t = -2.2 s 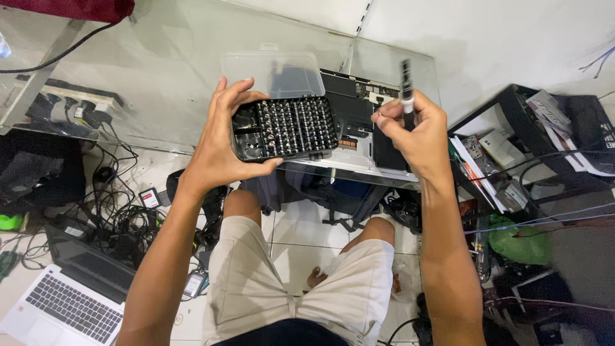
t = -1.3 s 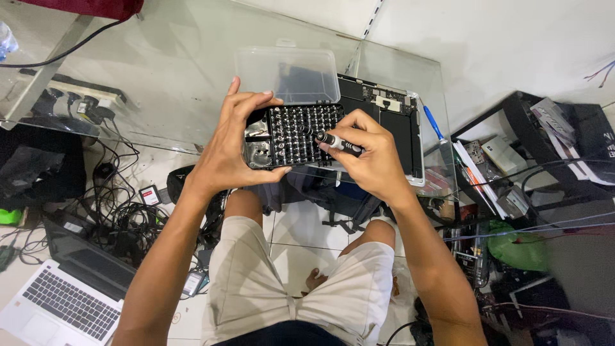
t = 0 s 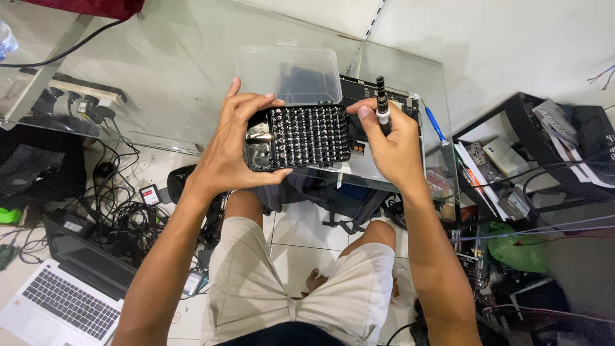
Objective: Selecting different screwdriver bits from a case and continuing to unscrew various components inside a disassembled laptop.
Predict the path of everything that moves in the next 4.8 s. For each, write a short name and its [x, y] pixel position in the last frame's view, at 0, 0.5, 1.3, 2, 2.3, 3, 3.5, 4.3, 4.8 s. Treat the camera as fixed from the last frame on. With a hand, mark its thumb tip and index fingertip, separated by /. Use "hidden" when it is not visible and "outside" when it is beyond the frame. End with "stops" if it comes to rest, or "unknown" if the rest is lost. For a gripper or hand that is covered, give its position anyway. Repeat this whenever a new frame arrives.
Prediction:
black and silver precision screwdriver: [382, 111] [376, 114] [353, 160] [367, 129] [376, 117] [376, 158] [346, 190] [311, 186] [315, 175]
right hand: [362, 104]/[349, 104] [355, 111]/[343, 108] [354, 164]/[338, 144] [355, 133]/[347, 123] [363, 124]/[350, 116] [363, 157]/[349, 147] [345, 171]/[335, 159] [312, 167]/[306, 158] [308, 159]/[304, 156]

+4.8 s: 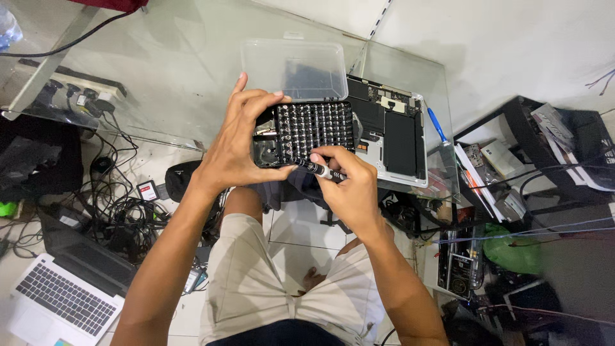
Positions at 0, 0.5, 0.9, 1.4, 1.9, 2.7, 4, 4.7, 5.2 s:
black and silver precision screwdriver: [322, 171] [315, 174] [334, 153] [310, 115] [324, 111] [318, 116] [330, 125] [321, 162] [319, 104]
right hand: [316, 155]/[312, 153] [316, 156]/[312, 157] [324, 138]/[319, 133] [312, 119]/[307, 108] [320, 119]/[309, 109] [318, 121]/[304, 111] [321, 130]/[315, 115] [314, 147]/[308, 139] [314, 110]/[312, 99]

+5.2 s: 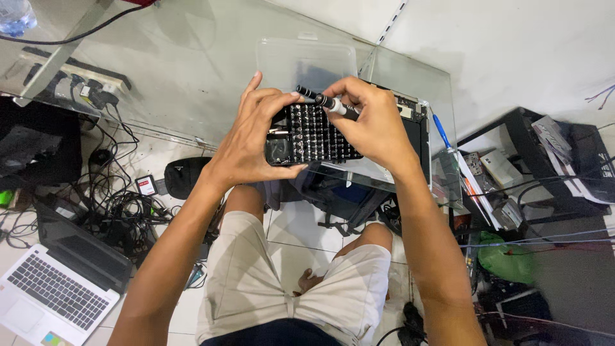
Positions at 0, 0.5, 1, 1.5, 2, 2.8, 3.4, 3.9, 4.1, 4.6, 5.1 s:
black and silver precision screwdriver: [332, 104] [325, 113] [312, 116] [392, 91] [420, 117] [386, 136] [383, 137] [382, 136] [383, 137] [406, 110] [341, 96]
small metal screwdriver bit: hidden hidden hidden [359, 92] [390, 141] hidden hidden hidden hidden [363, 113] [310, 100]
right hand: [327, 110]/[326, 99] [330, 121]/[320, 108] [315, 115]/[318, 109] [365, 79]/[378, 87] [395, 137]/[399, 140] [382, 142]/[384, 147] [382, 144]/[384, 143] [381, 145]/[386, 141] [381, 145]/[385, 143] [372, 117]/[372, 110] [322, 101]/[323, 99]

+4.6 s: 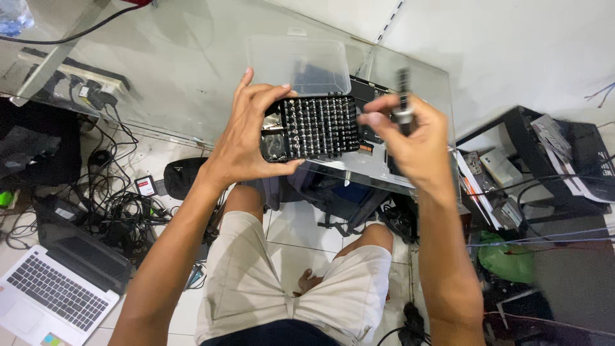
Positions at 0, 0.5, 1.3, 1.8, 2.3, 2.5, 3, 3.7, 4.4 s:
black and silver precision screwdriver: [404, 108] [338, 94] [315, 145] [350, 128] [313, 190] [312, 182] [320, 163] [362, 111] [377, 121]
small metal screwdriver bit: [361, 111] [308, 98] hidden hidden hidden hidden hidden hidden hidden
right hand: [369, 115]/[370, 108] [320, 99]/[321, 97] [319, 150]/[301, 140] [337, 127]/[333, 120] [335, 188]/[314, 151] [336, 176]/[314, 149] [342, 162]/[320, 124] [362, 117]/[349, 97] [366, 116]/[362, 106]

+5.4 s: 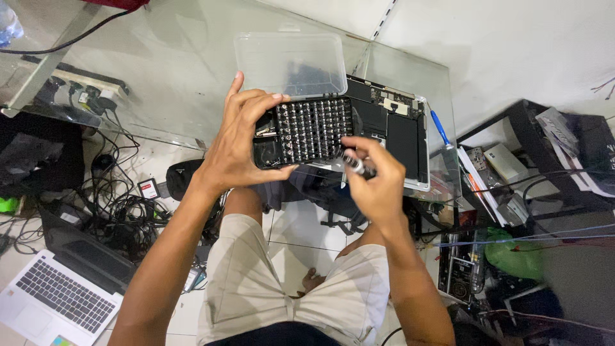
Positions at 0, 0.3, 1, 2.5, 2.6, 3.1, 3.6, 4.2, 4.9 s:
black and silver precision screwdriver: [357, 165] [352, 146] [339, 169] [375, 147] [372, 143] [377, 136] [378, 125] [376, 133] [369, 139]
right hand: [348, 161]/[345, 140] [342, 147]/[334, 137] [334, 171]/[327, 149] [360, 139]/[358, 137] [358, 136]/[355, 131] [364, 133]/[356, 127] [365, 125]/[359, 117] [361, 130]/[355, 126] [357, 136]/[347, 131]

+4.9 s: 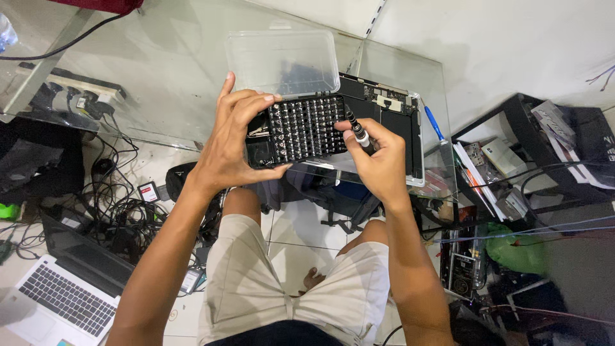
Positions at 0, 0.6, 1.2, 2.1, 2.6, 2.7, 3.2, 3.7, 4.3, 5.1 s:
black screwdriver bit case with clear lid: [294, 126] [294, 127] [294, 128] [293, 125] [287, 114] [284, 109] [278, 104] [275, 104] stops
black and silver precision screwdriver: [360, 135] [367, 122] [330, 112] [351, 103] [417, 104] [410, 107] [370, 108] [354, 113] [342, 124] [338, 122]
small metal screwdriver bit: hidden hidden hidden hidden [388, 125] [380, 132] [351, 132] hidden hidden hidden
left hand: [295, 164]/[272, 101] [296, 165]/[272, 101] [296, 162]/[272, 102] [294, 161]/[268, 97] [293, 151]/[251, 83] [291, 143]/[246, 79] [284, 137]/[237, 75] stops
right hand: [348, 132]/[338, 127] [352, 120]/[341, 113] [339, 115]/[333, 107] [350, 100]/[346, 90] [390, 120]/[393, 121] [385, 125]/[391, 127] [357, 126]/[361, 134] [353, 132]/[344, 131] [354, 136]/[347, 128] [342, 134]/[348, 129]

